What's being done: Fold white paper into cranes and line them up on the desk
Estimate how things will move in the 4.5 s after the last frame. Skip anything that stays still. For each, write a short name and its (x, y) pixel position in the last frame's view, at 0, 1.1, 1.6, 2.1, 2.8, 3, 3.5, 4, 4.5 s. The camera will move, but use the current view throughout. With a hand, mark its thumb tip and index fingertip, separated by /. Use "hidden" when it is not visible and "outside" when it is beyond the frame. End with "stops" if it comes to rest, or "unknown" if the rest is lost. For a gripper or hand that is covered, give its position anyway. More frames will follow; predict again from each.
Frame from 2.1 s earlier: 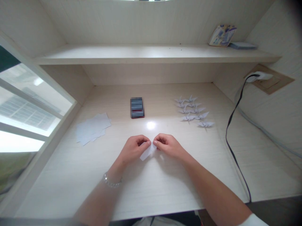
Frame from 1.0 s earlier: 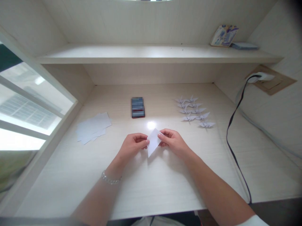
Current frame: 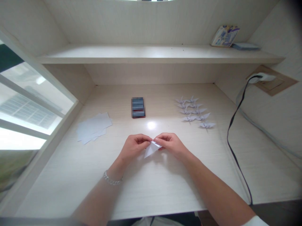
left hand: (150, 143)/(152, 142) (151, 140)/(151, 138) (150, 139)/(150, 137) (151, 141)/(151, 137) (151, 139)/(150, 137) stops

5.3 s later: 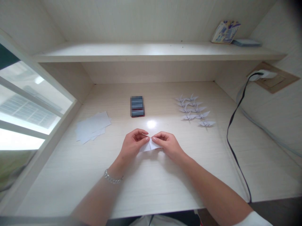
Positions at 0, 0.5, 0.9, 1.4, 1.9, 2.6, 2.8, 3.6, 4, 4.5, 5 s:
folded white paper: (151, 145) (151, 141) (150, 140) (149, 139) (149, 139) (146, 137) (146, 137) (146, 136) (147, 136) (147, 137) (149, 139)
left hand: (150, 139)/(147, 135) (153, 141)/(150, 135) (151, 140)/(150, 135) (149, 139)/(148, 133) (150, 139)/(148, 132) (148, 137)/(145, 130) (148, 137)/(145, 131) (147, 136)/(144, 130) (148, 136)/(144, 130) (148, 137)/(145, 131) (151, 140)/(149, 133)
right hand: (153, 139)/(153, 140) (153, 140)/(154, 139) (153, 140)/(153, 138) (153, 140)/(152, 140) (153, 140)/(153, 140) (155, 137)/(153, 140) (155, 138)/(154, 143) (156, 136)/(157, 142) (154, 139)/(156, 144) stops

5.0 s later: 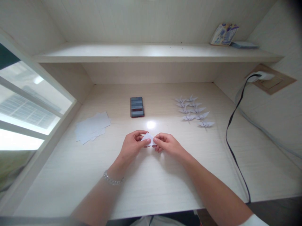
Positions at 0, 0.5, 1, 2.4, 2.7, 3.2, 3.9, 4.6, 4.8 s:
folded white paper: (149, 139) (150, 141) (149, 141) (150, 138) (150, 138) (150, 138) (150, 138) (156, 136) (156, 136)
left hand: (151, 140)/(149, 134) (152, 139)/(150, 136) (150, 138)/(149, 134) (150, 137)/(146, 144) (150, 137)/(146, 144) (150, 137)/(146, 143) (152, 139)/(147, 145) (153, 140)/(152, 145) (153, 141)/(152, 145)
right hand: (153, 140)/(155, 144) (153, 140)/(156, 144) (152, 145)/(150, 143) (154, 139)/(155, 144) (154, 139)/(155, 144) (154, 139)/(155, 144) (154, 139)/(154, 142) (159, 133)/(158, 137) (159, 133)/(158, 137)

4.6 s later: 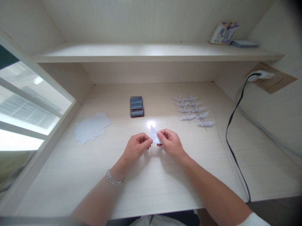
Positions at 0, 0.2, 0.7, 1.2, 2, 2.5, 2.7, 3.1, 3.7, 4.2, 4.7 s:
folded white paper: (155, 136) (156, 136) (154, 138) (153, 140) (151, 144) (150, 145) (149, 145) (149, 146) (149, 146) (151, 142) (154, 137)
left hand: (152, 140)/(151, 145) (152, 141)/(152, 145) (148, 137)/(149, 145) (149, 140)/(148, 146) (149, 138)/(148, 146) (148, 136)/(145, 146) (136, 130)/(140, 139) (147, 137)/(143, 146) (136, 130)/(140, 140) (142, 132)/(144, 141) (147, 133)/(151, 141)
right hand: (158, 133)/(157, 137) (158, 133)/(157, 137) (157, 134)/(156, 140) (155, 136)/(154, 141) (153, 138)/(153, 144) (152, 141)/(152, 145) (152, 142)/(152, 146) (152, 142)/(151, 146) (153, 142)/(152, 146) (154, 139)/(154, 143) (160, 135)/(157, 137)

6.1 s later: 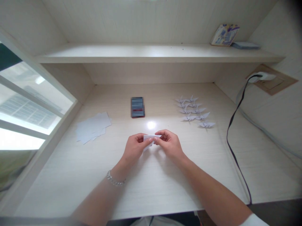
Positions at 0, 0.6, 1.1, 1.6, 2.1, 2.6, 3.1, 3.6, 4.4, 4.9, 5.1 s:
folded white paper: (151, 138) (151, 140) (150, 141) (149, 142) (150, 145) (152, 146) (152, 148) (150, 142) (152, 147) (142, 140) (145, 139)
left hand: (153, 140)/(152, 140) (151, 141)/(150, 143) (152, 142)/(150, 143) (153, 144)/(151, 146) (155, 147)/(152, 140) (155, 147)/(154, 139) (155, 150)/(155, 139) (153, 142)/(152, 142) (153, 143)/(153, 144) (141, 135)/(140, 135) (142, 134)/(141, 134)
right hand: (155, 139)/(156, 135) (160, 137)/(157, 133) (156, 140)/(157, 145) (156, 142)/(156, 147) (155, 142)/(155, 145) (155, 142)/(154, 146) (155, 142)/(155, 147) (158, 141)/(156, 142) (156, 144)/(155, 146) (164, 142)/(163, 145) (161, 139)/(160, 139)

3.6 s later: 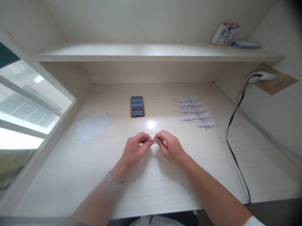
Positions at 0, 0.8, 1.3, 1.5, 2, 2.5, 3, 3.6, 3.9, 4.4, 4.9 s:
folded white paper: (150, 142) (151, 146) (142, 139) (145, 138) (153, 151) (156, 147) (150, 143) (149, 144) (153, 147) (155, 149) (157, 147)
left hand: (153, 142)/(152, 141) (153, 142)/(153, 144) (141, 134)/(140, 134) (142, 134)/(141, 134) (151, 143)/(153, 146) (148, 149)/(157, 143) (149, 138)/(149, 139) (145, 136)/(144, 138) (152, 140)/(152, 142) (151, 143)/(153, 146) (153, 143)/(154, 142)
right hand: (158, 140)/(156, 142) (156, 144)/(154, 145) (164, 142)/(163, 144) (161, 138)/(160, 139) (158, 138)/(158, 141) (161, 135)/(161, 139) (159, 140)/(157, 141) (163, 144)/(163, 146) (159, 141)/(157, 142) (159, 139)/(157, 141) (161, 136)/(159, 132)

